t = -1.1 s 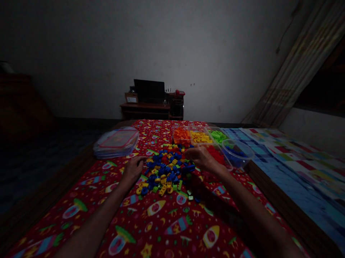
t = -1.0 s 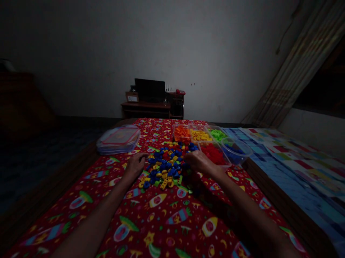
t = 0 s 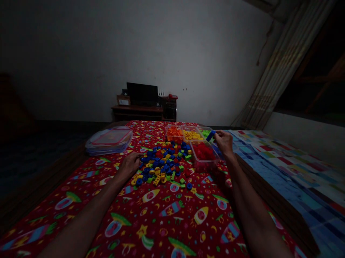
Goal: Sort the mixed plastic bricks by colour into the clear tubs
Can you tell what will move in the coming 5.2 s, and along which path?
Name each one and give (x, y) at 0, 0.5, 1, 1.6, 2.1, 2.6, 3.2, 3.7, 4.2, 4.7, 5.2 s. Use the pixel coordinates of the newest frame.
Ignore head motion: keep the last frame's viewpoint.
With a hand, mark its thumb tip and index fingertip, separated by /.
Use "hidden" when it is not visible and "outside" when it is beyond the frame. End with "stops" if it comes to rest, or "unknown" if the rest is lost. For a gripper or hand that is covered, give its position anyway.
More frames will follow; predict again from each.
handful of blue bricks: hidden hidden hidden hidden hidden (170, 158) (169, 156) (172, 155) (223, 138) hidden hidden
left hand: (139, 160)/(144, 157) (139, 159)/(143, 157) (146, 155)/(149, 152) (156, 165)/(159, 162) (161, 165)/(166, 160) (160, 167)/(162, 162) (170, 159)/(167, 154) (171, 156)/(168, 148) (146, 153)/(148, 151) (142, 167)/(148, 160) (144, 177)/(147, 174)
right hand: (214, 134)/(212, 134) (205, 139)/(201, 138) (175, 162)/(173, 156) (173, 168)/(169, 168) (168, 164)/(166, 163) (170, 157)/(171, 161) (168, 162)/(167, 159) (170, 161)/(167, 158) (219, 139)/(219, 138) (199, 138)/(196, 139) (165, 178)/(158, 174)

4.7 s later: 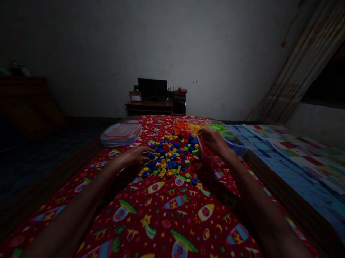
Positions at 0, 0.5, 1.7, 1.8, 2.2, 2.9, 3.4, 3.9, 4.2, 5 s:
handful of blue bricks: hidden hidden (176, 155) (171, 153) (175, 152) (234, 129) hidden hidden hidden hidden
left hand: (148, 159)/(154, 153) (150, 169)/(153, 166) (162, 157)/(165, 153) (167, 155)/(168, 150) (170, 150)/(171, 150) (158, 154)/(159, 155) (152, 151)/(155, 150) (152, 160)/(155, 155) (157, 158)/(159, 154) (173, 162)/(170, 160)
right hand: (206, 132)/(203, 133) (170, 171)/(163, 167) (172, 158)/(175, 156) (172, 159)/(172, 152) (173, 156)/(172, 156) (227, 128)/(228, 130) (218, 125)/(216, 127) (177, 166)/(174, 168) (182, 161)/(180, 164) (180, 156)/(182, 158)

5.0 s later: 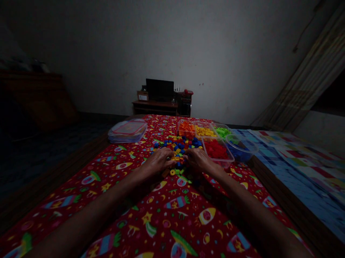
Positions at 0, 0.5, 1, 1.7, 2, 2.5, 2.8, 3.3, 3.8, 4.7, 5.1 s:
handful of yellow bricks: (184, 156) (179, 154) (180, 155) (182, 151) (202, 128) hidden hidden hidden hidden hidden hidden
handful of yellow bricks: hidden hidden hidden hidden hidden hidden hidden (175, 154) (175, 153) (175, 150) (201, 128)
left hand: (176, 162)/(174, 160) (167, 163)/(168, 163) (166, 166)/(172, 163) (170, 146)/(168, 147) (158, 142)/(158, 144) (152, 148)/(155, 149) (159, 153)/(163, 150) (164, 156)/(165, 156) (160, 155)/(164, 153) (174, 148)/(172, 151) (157, 140)/(157, 142)
right hand: (184, 157)/(186, 159) (183, 160)/(179, 156) (182, 159)/(182, 160) (182, 157)/(181, 151) (199, 131)/(201, 131) (200, 129)/(198, 131) (181, 150)/(177, 150) (177, 158)/(175, 155) unknown

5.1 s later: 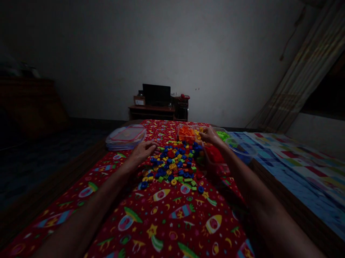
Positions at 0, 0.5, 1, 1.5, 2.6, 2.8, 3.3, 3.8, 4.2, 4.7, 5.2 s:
handful of blue bricks: hidden hidden hidden (185, 157) (180, 157) (179, 157) (180, 159) (176, 159) (180, 157) (242, 142) hidden
left hand: (159, 146)/(159, 148) (157, 158)/(157, 157) (156, 165)/(159, 162) (167, 162)/(173, 158) unknown
right hand: (200, 134)/(202, 139) (196, 136)/(195, 141) (187, 164)/(187, 162) (185, 161)/(184, 161) (178, 161)/(178, 159) (178, 163)/(177, 159) (179, 164)/(179, 161) (175, 157)/(175, 160) (179, 154)/(181, 158) (236, 139)/(237, 140) (243, 125)/(238, 130)

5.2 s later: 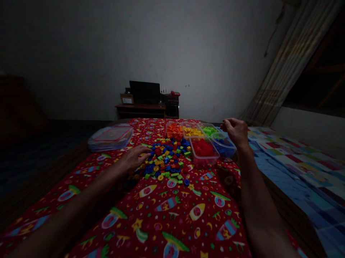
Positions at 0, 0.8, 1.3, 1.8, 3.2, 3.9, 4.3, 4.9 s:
handful of green bricks: hidden hidden hidden hidden (177, 152) (184, 141) (184, 144) (180, 146)
left hand: (150, 154)/(151, 152) (184, 189)/(186, 164) (178, 160)/(179, 157) (151, 151)/(154, 149) (171, 151)/(172, 145) (178, 160)/(181, 157) (178, 161)/(180, 158) (176, 152)/(178, 149)
right hand: (224, 120)/(221, 124) (199, 127)/(196, 131) (191, 134)/(189, 139) (185, 159)/(181, 157) (179, 150)/(176, 146) (184, 143)/(181, 140) (184, 146)/(182, 146) (176, 149)/(177, 152)

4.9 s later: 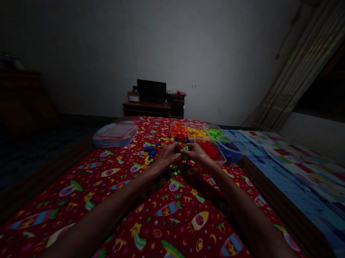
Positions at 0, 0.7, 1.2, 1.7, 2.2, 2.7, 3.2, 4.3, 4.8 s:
handful of red bricks: hidden hidden hidden hidden hidden (178, 155) (172, 149) (205, 139) hidden
left hand: (181, 153)/(182, 150) (158, 139)/(161, 140) (158, 139)/(160, 141) (155, 149)/(160, 149) (158, 156)/(163, 155) (169, 158)/(173, 156) (172, 152)/(173, 147) (155, 144)/(159, 142) (149, 150)/(152, 148)
right hand: (180, 150)/(181, 153) (222, 127)/(223, 129) (219, 123)/(220, 126) (183, 139)/(180, 144) (180, 154)/(177, 153) (177, 160)/(178, 158) (171, 149)/(171, 155) (202, 139)/(203, 138) (197, 138)/(195, 138)

